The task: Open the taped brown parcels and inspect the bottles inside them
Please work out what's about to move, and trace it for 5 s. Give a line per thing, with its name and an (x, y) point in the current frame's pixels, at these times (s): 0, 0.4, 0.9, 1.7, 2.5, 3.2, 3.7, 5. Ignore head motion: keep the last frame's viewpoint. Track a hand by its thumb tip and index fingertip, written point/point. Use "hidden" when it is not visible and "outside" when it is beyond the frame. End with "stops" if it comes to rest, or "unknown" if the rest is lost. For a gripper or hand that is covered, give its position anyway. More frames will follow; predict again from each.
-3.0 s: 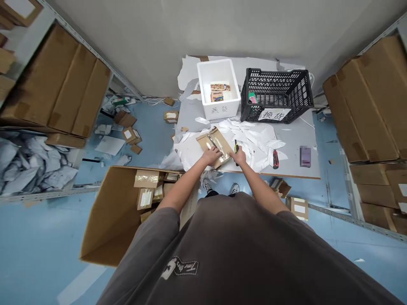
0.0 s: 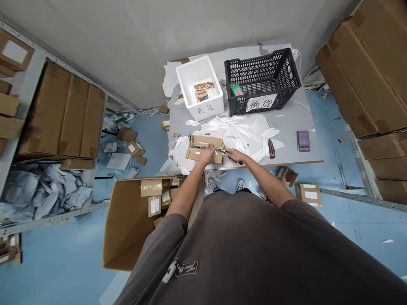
yellow and black utility knife: (231, 157) (227, 154) (229, 157) (227, 158) (229, 153) (223, 152) (222, 151) (238, 148)
left hand: (213, 165)/(217, 151) (213, 165)/(216, 151) (212, 165)/(215, 151) (212, 164)/(213, 149) (209, 149)/(210, 139) (208, 149)/(210, 141) stops
right hand: (225, 156)/(226, 157) (225, 155)/(224, 154) (224, 155)/(224, 156) (219, 157)/(223, 157) (225, 154)/(226, 152) (221, 154)/(223, 150) (219, 154)/(223, 151) (236, 151)/(239, 149)

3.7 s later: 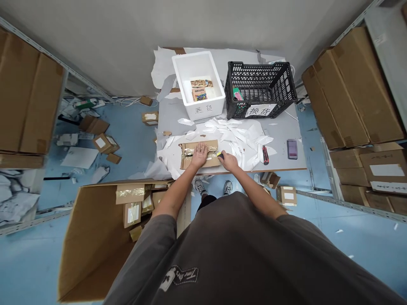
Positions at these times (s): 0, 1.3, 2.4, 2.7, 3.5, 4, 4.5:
yellow and black utility knife: (221, 156) (238, 154) (253, 148) (241, 152) (225, 153) stops
right hand: (219, 158)/(222, 155) (237, 156)/(239, 155) (248, 149)/(249, 148) (238, 153)/(239, 153) (222, 154)/(225, 152) (222, 152)/(224, 150) (221, 150)/(223, 148)

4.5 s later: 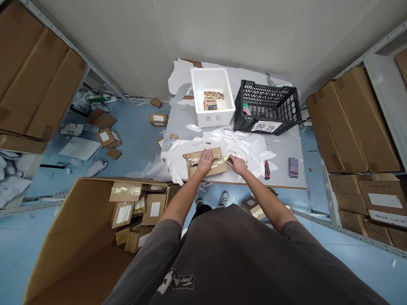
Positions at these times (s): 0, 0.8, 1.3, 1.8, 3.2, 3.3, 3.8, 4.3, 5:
taped brown cardboard parcel: (206, 163) (205, 161) (208, 157) (208, 155) (202, 155) stops
yellow and black utility knife: (230, 161) (229, 172) (227, 143) hidden hidden (229, 153) (224, 155) (226, 154) (232, 165)
left hand: (213, 158)/(213, 152) (208, 154)/(206, 148) (202, 168)/(195, 162) (198, 177)/(201, 163) (215, 169)/(215, 153) stops
right hand: (225, 159)/(227, 158) (223, 164)/(229, 167) (220, 142)/(228, 142) unknown

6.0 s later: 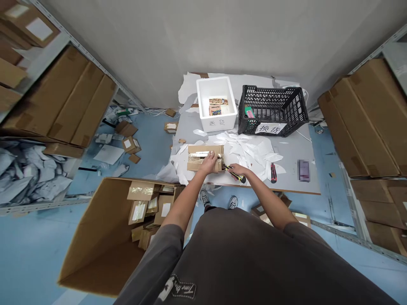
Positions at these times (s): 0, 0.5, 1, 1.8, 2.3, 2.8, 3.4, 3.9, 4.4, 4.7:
yellow and black utility knife: (236, 175) (234, 161) (230, 160) (240, 162) hidden hidden (221, 168) (219, 163) (213, 164) (213, 163)
left hand: (217, 173)/(218, 158) (215, 157)/(216, 149) (214, 157)/(216, 149) (213, 157)/(215, 150) (211, 157)/(210, 151) (209, 177)/(204, 156) (194, 167)/(194, 163) (193, 166)/(201, 166) (194, 168)/(191, 163) (205, 171)/(200, 150)
right hand: (223, 170)/(227, 171) (230, 161)/(232, 163) (226, 161)/(228, 159) (236, 162)/(240, 164) unknown

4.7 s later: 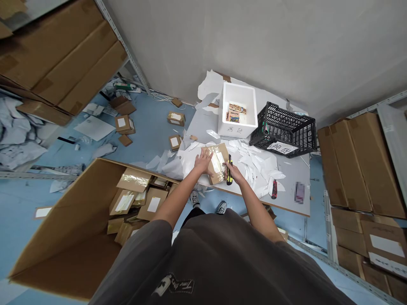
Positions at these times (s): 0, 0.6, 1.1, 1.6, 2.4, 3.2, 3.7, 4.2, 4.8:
yellow and black utility knife: (230, 169) (224, 159) (221, 151) (228, 163) (243, 187) (245, 180) (241, 186) (243, 192) (242, 176)
left hand: (217, 175)/(214, 153) (223, 168)/(217, 148) (223, 170)/(216, 148) (222, 170)/(215, 148) (217, 176)/(225, 166) (223, 182)/(228, 162) (223, 182)/(229, 162) (227, 177)/(231, 162) (228, 168)/(230, 158)

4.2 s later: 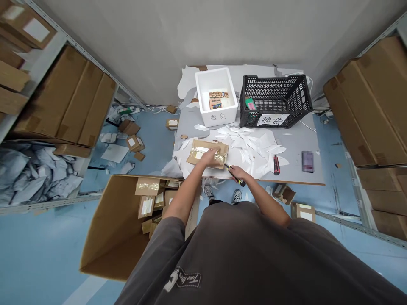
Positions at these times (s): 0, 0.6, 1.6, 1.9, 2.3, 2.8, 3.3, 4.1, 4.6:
taped brown cardboard parcel: (209, 154) (208, 155) (208, 157) (209, 157) (213, 155) (214, 156) (218, 147) (221, 153) (220, 153)
yellow and black utility knife: (235, 175) (233, 161) (249, 149) (231, 164) (234, 144) (231, 162) (238, 138) (243, 155) (250, 163)
left hand: (218, 165)/(219, 149) (218, 156)/(219, 146) (219, 157)/(217, 148) (219, 156)/(216, 147) (211, 158)/(207, 150) (206, 165)/(214, 163) (219, 161)/(224, 150) (230, 168)/(230, 151) (230, 167)/(229, 150)
right hand: (226, 167)/(228, 172) (229, 163)/(231, 160) (248, 153)/(250, 152) (223, 163)/(230, 161) (226, 145)/(235, 143) (223, 163)/(232, 159) (230, 145)/(239, 137) (242, 157)/(242, 157) (239, 161)/(243, 164)

